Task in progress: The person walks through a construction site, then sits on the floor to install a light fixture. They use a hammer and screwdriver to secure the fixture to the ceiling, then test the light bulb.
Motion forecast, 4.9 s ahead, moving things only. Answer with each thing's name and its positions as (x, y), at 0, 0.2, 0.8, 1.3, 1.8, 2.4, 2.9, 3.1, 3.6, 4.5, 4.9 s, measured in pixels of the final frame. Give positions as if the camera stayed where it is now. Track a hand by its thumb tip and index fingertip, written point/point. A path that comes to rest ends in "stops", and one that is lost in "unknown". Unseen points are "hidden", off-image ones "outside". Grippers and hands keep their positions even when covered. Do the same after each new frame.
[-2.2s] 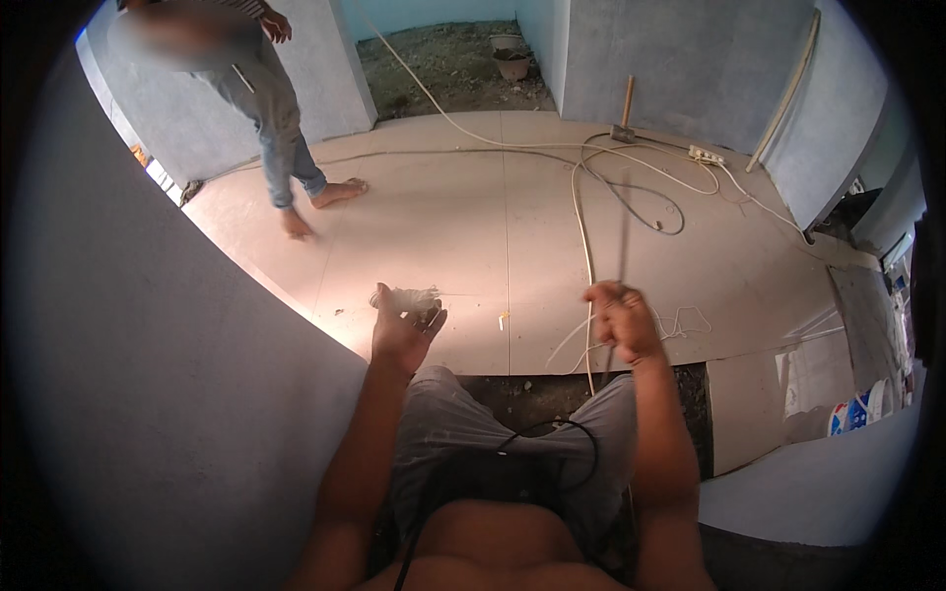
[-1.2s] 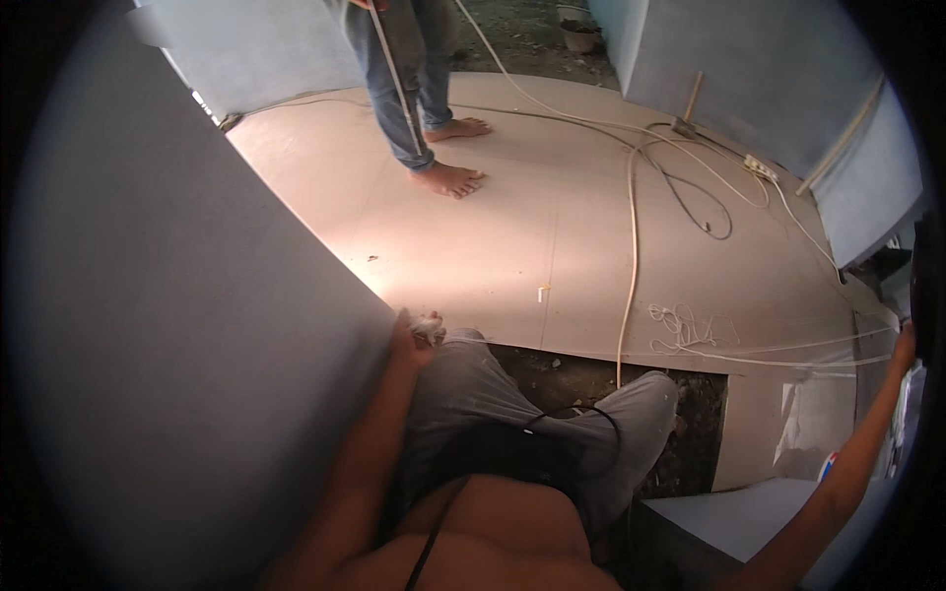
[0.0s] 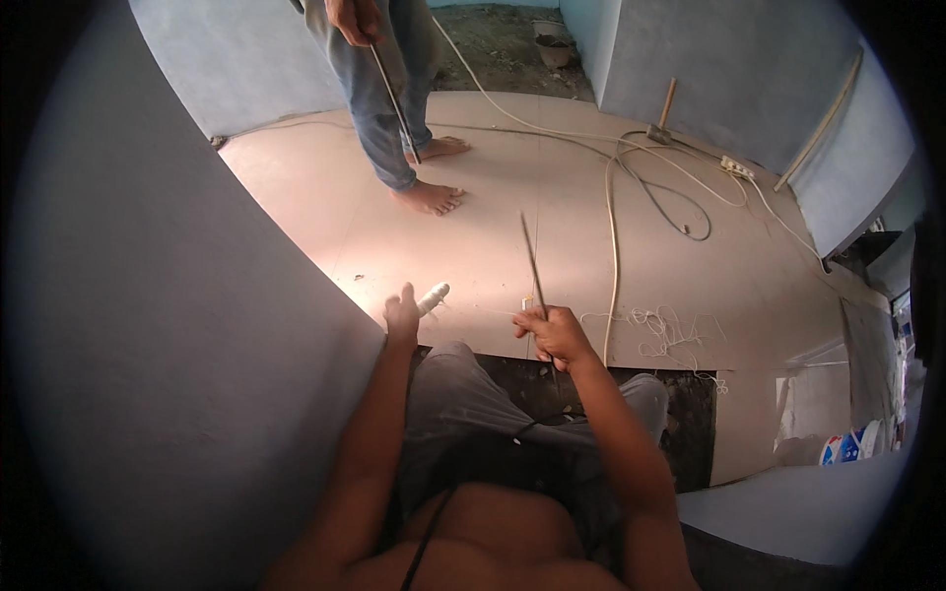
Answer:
spool of white string: (432, 298) (424, 235) stops
thin metal rod: (540, 295) (523, 288) (560, 297) (557, 302) (545, 300) (546, 297) (543, 297) (543, 295) (546, 295) (562, 307) (554, 357)
loose white string: (636, 322) (637, 325) (529, 312) (534, 333) (524, 333) (536, 329) (540, 324) (539, 327) (541, 329) (547, 344) (524, 317)
left hand: (416, 287)/(423, 293) (489, 302)/(496, 289) (519, 323)/(531, 318) (524, 327)/(531, 341) (520, 329)/(523, 341) (532, 337)/(529, 333) (535, 330)/(534, 327) (533, 328)/(531, 328) (535, 329)/(534, 329) (540, 344)/(538, 341) (525, 320)/(523, 322)
right hand: (522, 316)/(521, 326) (511, 314)/(514, 325) (538, 330)/(537, 337) (544, 343)/(545, 336) (533, 340)/(535, 338) (548, 335)/(546, 336) (550, 333)/(549, 337) (553, 330)/(556, 331) (548, 337)/(553, 342) (569, 349)/(570, 346) (579, 399)/(580, 390)

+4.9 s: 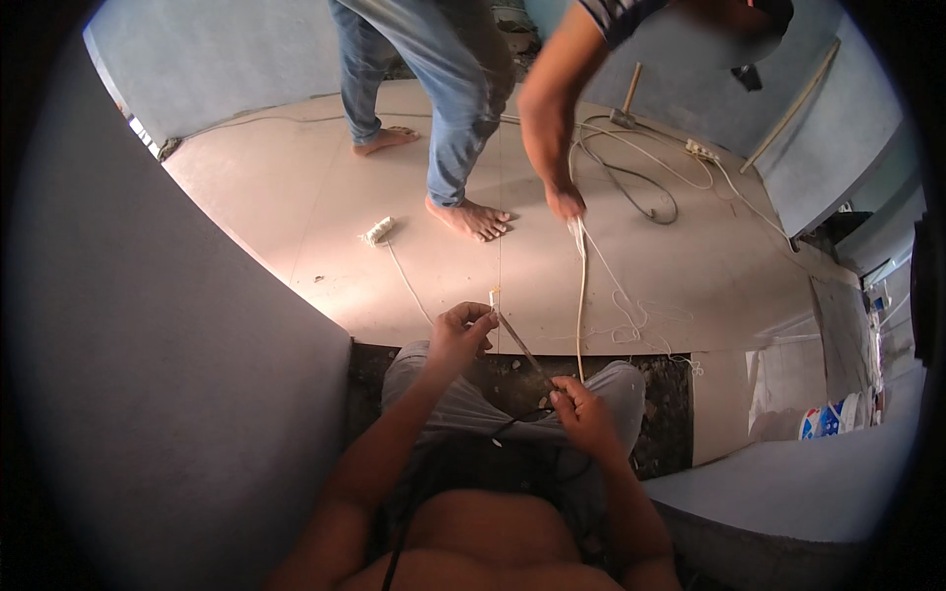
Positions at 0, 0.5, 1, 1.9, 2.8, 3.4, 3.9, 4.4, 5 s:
thin metal rod: (528, 353) (528, 357) (520, 346) (512, 329) (487, 358) (507, 369) (523, 363) (534, 341) (554, 356)
loose white string: (494, 313) (497, 319) (523, 363) (522, 363) (529, 371) (503, 371) (508, 366) (499, 350) (498, 359)
left hand: (495, 317)/(493, 319) (497, 326)/(493, 324) (516, 362)/(515, 356) (510, 375)/(514, 381) (519, 381)/(506, 370) (513, 378)/(519, 365) (499, 379)/(503, 363) (496, 362)/(492, 328) (485, 363)/(481, 362)
right hand: (558, 395)/(557, 385) (554, 396)/(548, 393) (539, 379)/(530, 381) (535, 365)/(520, 365) (520, 409)/(511, 380) (527, 363)/(524, 356) (542, 351)/(536, 343) (568, 338)/(563, 336) (581, 341)/(577, 340)

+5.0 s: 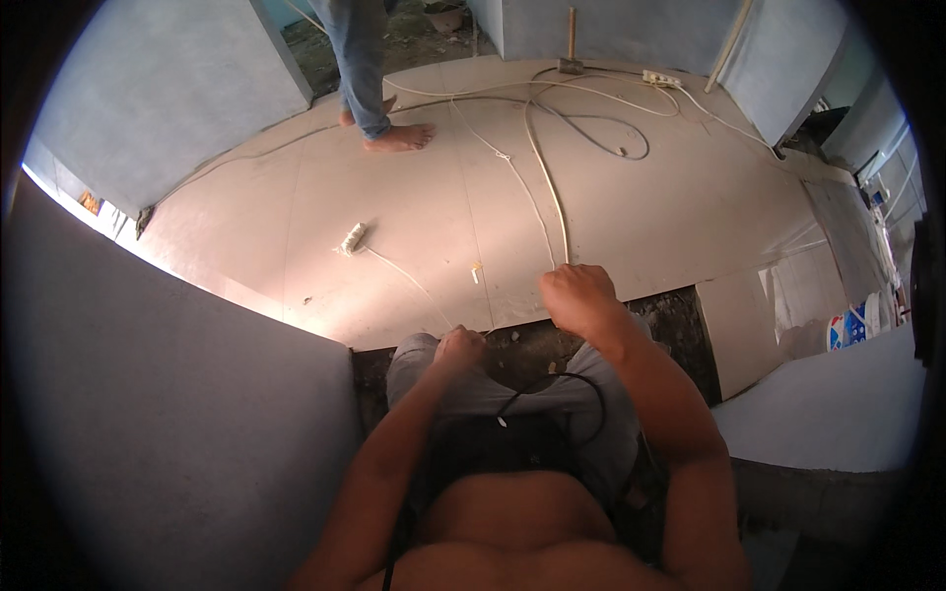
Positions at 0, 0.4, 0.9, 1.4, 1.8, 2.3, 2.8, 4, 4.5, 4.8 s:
thin metal rod: (540, 319) (550, 296) (509, 324) (519, 285) (514, 333) (500, 328) (489, 323) (491, 316) stops
black-handled hammer: hidden hidden hidden hidden hidden hidden hidden (564, 297) (549, 317) (529, 301)
loose white string: (495, 334) (502, 330) (490, 325) (489, 322) (476, 319) (522, 293) (498, 327) (508, 319) stops
left hand: (483, 341)/(480, 341) (483, 343)/(485, 344) (465, 333)/(467, 328) (469, 350)/(465, 344) (453, 321)/(451, 315) (496, 329)/(497, 316) (485, 321)/(485, 315) (491, 322)/(496, 319) stops
right hand: (563, 297)/(559, 297) (582, 292)/(577, 291) (575, 300)/(570, 300) (564, 277)/(562, 278) (536, 307)/(534, 306) (478, 311)/(480, 308) (653, 322)/(658, 324) (579, 338)/(584, 325) (556, 346)/(566, 327) (551, 339)/(563, 324)

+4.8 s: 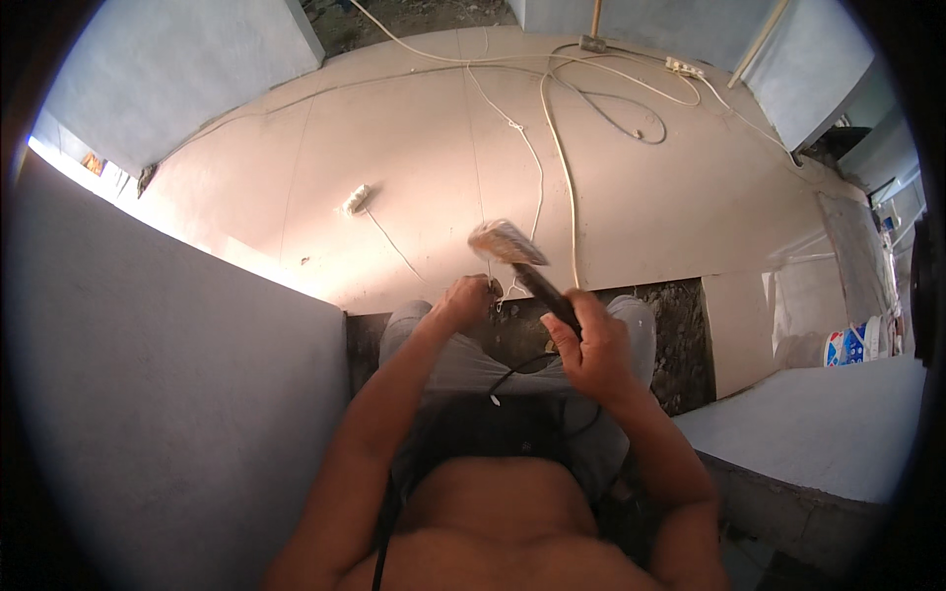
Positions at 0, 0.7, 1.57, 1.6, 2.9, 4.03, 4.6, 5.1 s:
black-handled hammer: (534, 278) (525, 294) (595, 284) (600, 303) (532, 275) (524, 287) (539, 268) (570, 268)
loose white string: (508, 291) (522, 270) (509, 289) (512, 288) (497, 280) (483, 253) (485, 278) (484, 277)
right hand: (553, 320)/(567, 305) (547, 324)/(561, 317) (564, 319)/(580, 310) (555, 320)/(573, 315) (547, 315)/(568, 313) (544, 308)/(554, 301) (539, 295)/(549, 296) (546, 284)/(558, 284)

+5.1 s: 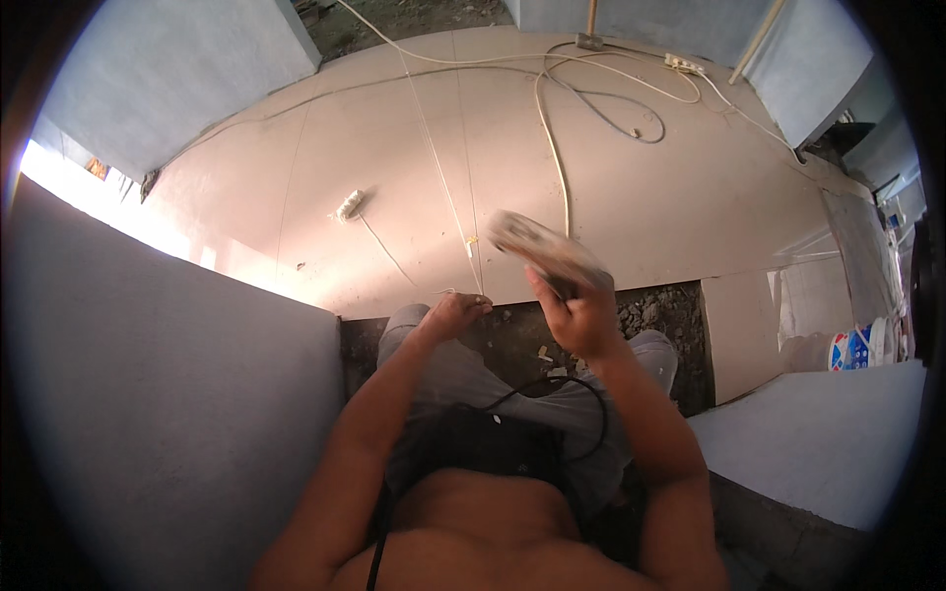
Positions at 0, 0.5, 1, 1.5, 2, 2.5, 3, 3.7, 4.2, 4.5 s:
black-handled hammer: (556, 275) (574, 308) (519, 313) (517, 310) (511, 310) (511, 288) (556, 266) (638, 348) stops
left hand: (490, 310)/(489, 304) (490, 310)/(490, 306) (491, 312)/(494, 306) (484, 311)/(485, 305) (484, 311)/(485, 306) (489, 313)/(491, 310) (486, 316)/(486, 308) (475, 321)/(473, 314) (482, 294)/(479, 299) (485, 272)/(487, 277)
right hand: (530, 292)/(544, 291) (529, 302)/(538, 295) (538, 317)/(542, 308) (544, 321)/(552, 316) (536, 321)/(542, 312) (534, 310)/(539, 306) (575, 287)/(583, 279) (618, 369)/(628, 364) (610, 374)/(626, 372) (599, 369)/(613, 371)

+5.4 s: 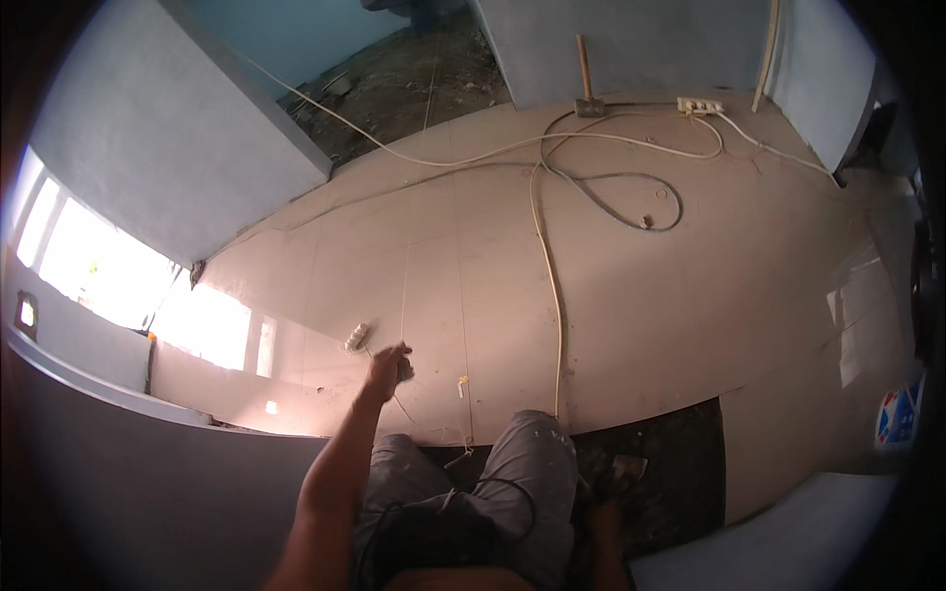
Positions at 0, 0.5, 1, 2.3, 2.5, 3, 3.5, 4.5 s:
loose white string: (402, 346) (424, 395) (468, 432) (478, 433) (475, 434) (470, 441) (474, 440) (479, 438)
left hand: (402, 343)/(409, 351) (425, 394)/(428, 401) (451, 448)/(447, 434) (452, 428)/(450, 420) (469, 448)/(473, 439) (447, 427)/(446, 426) (471, 459)/(474, 459) (479, 451)/(480, 452)
right hand: (594, 501)/(610, 501) (587, 499)/(612, 486) (595, 492)/(610, 489) (492, 447)/(494, 440) (487, 441)/(488, 441) (492, 439)/(488, 437) (492, 449)/(492, 447) (499, 442)/(499, 439)

